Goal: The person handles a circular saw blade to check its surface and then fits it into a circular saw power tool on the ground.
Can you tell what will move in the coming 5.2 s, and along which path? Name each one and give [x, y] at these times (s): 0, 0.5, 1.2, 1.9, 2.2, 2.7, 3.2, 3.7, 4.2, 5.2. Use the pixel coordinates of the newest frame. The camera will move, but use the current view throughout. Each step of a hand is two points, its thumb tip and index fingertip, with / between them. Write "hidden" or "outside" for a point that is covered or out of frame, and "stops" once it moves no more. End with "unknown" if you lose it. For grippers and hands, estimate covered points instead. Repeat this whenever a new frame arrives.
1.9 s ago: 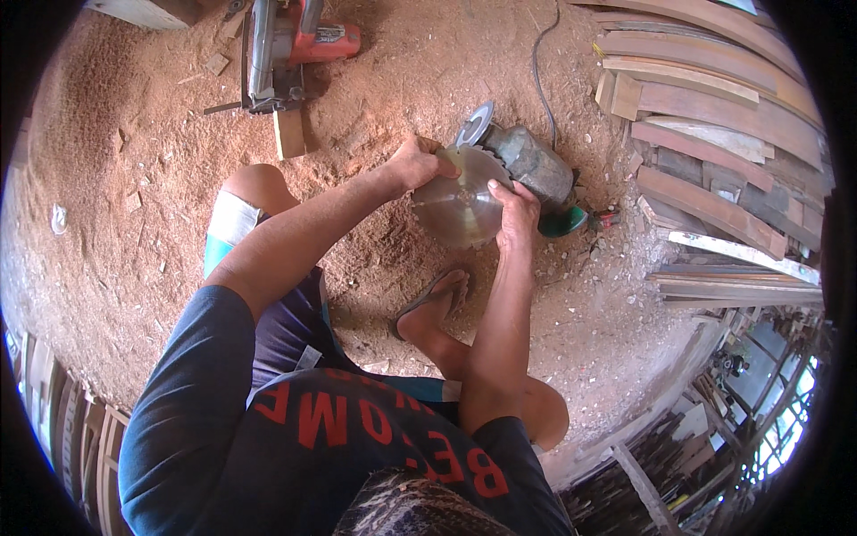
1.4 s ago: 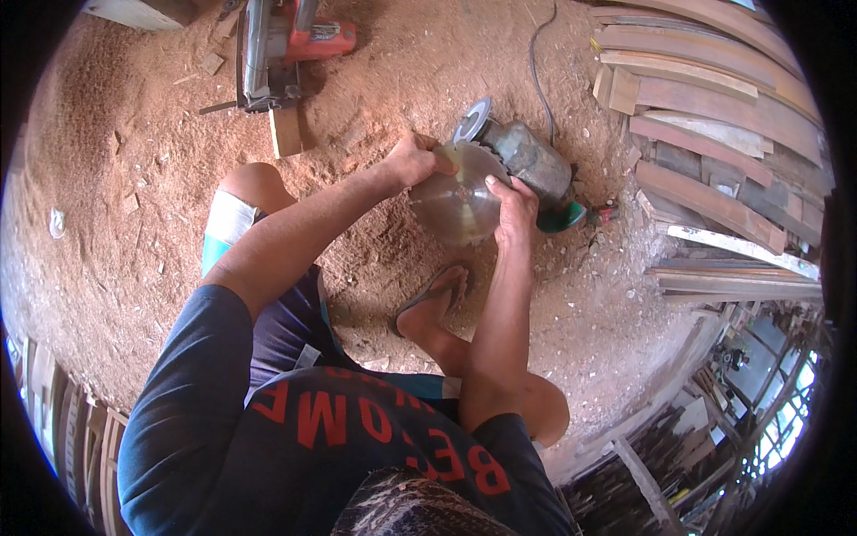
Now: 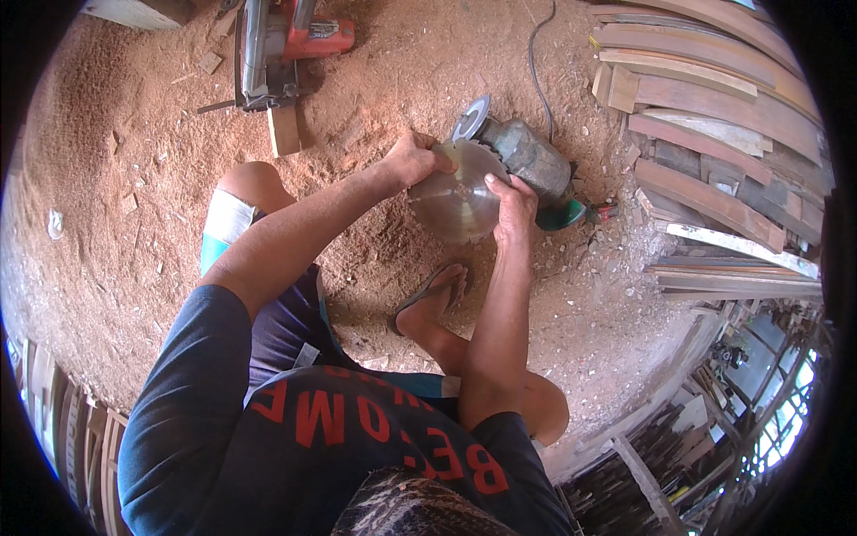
right hand: [488, 179]/[502, 173] [488, 179]/[504, 174] [505, 177]/[507, 175] [497, 181]/[499, 177] [493, 183]/[495, 171] [488, 178]/[497, 173] stops

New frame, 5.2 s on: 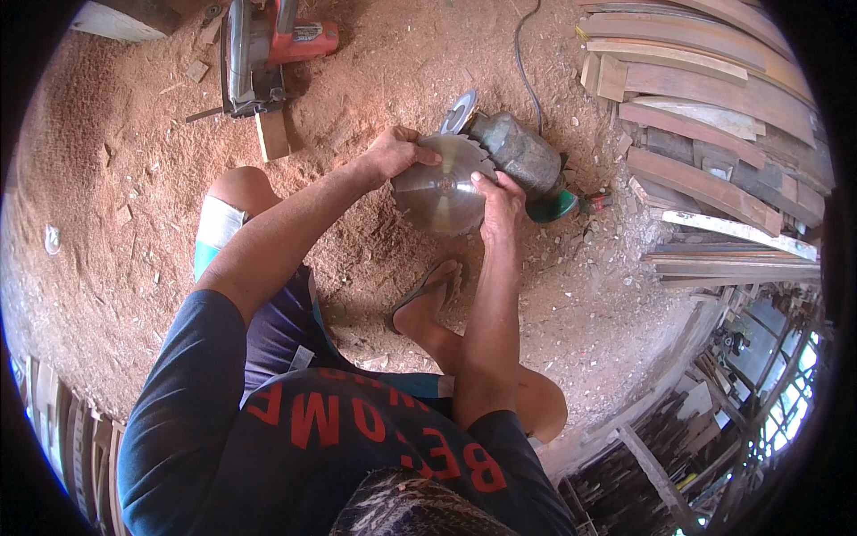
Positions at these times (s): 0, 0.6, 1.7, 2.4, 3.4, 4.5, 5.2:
right hand: [472, 174]/[493, 170] [472, 175]/[493, 170] [473, 175]/[473, 170] stops

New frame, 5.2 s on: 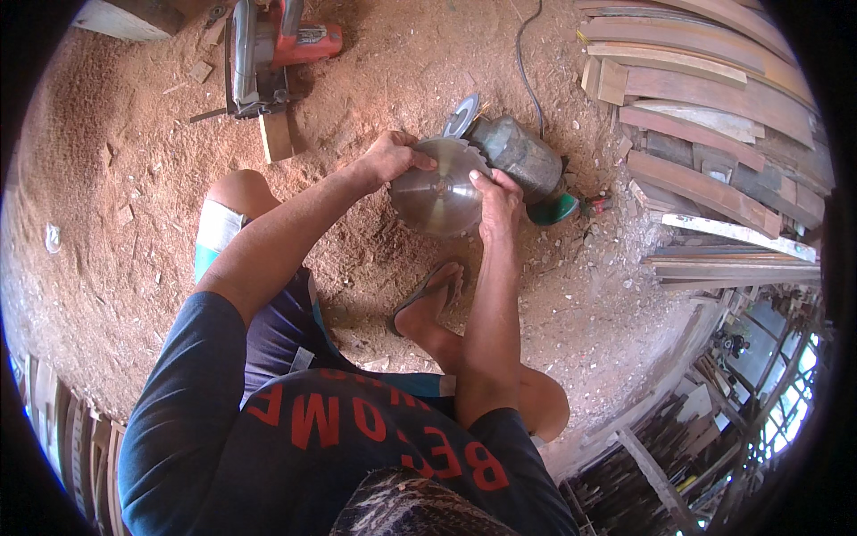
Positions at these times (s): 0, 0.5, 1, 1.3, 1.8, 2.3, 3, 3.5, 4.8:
silver circular saw blade: [441, 188] [440, 187] [440, 186] [442, 188] [446, 192] [452, 187] [465, 178] [455, 189] [451, 189]

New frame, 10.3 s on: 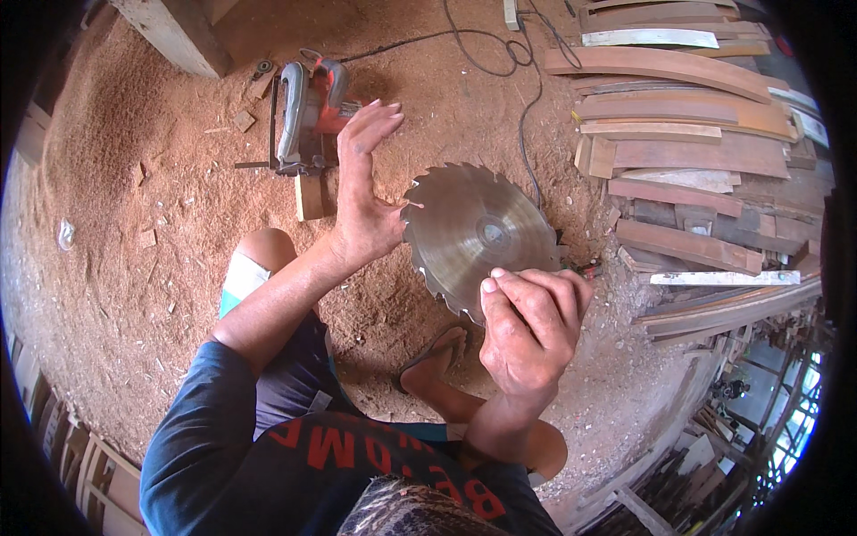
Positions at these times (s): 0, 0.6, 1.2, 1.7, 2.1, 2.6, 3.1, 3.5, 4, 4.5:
silver circular saw blade: [487, 239] [466, 231] [456, 252] [461, 241] [455, 260] stops
left hand: [444, 197]/[400, 117] [434, 203]/[398, 123] [430, 231]/[428, 156] [434, 231]/[441, 192] [433, 242]/[437, 228] [440, 243]/[441, 236] stops
right hand: [488, 290]/[488, 290] [497, 263]/[501, 252] [497, 238]/[498, 234] [485, 260]/[492, 251] [488, 245]/[491, 242] [484, 242]/[484, 237] [483, 244]/[484, 245] [481, 244]/[489, 242] stops

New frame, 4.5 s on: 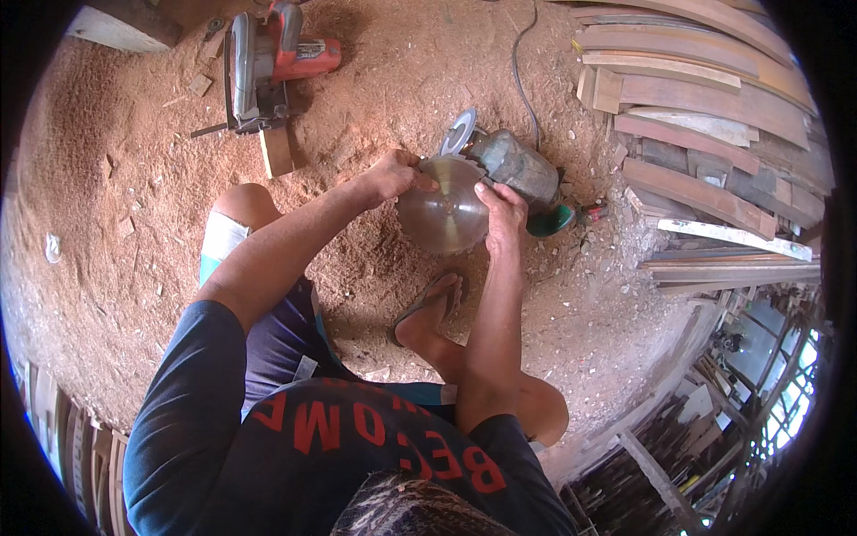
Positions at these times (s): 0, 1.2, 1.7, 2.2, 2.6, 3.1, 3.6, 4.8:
right hand: [476, 186]/[486, 182] [479, 186]/[488, 183] [477, 185]/[485, 182] [477, 186]/[490, 183] [477, 186]/[486, 183] [479, 183]/[480, 180] [484, 185]/[485, 179] [496, 196]/[502, 188]

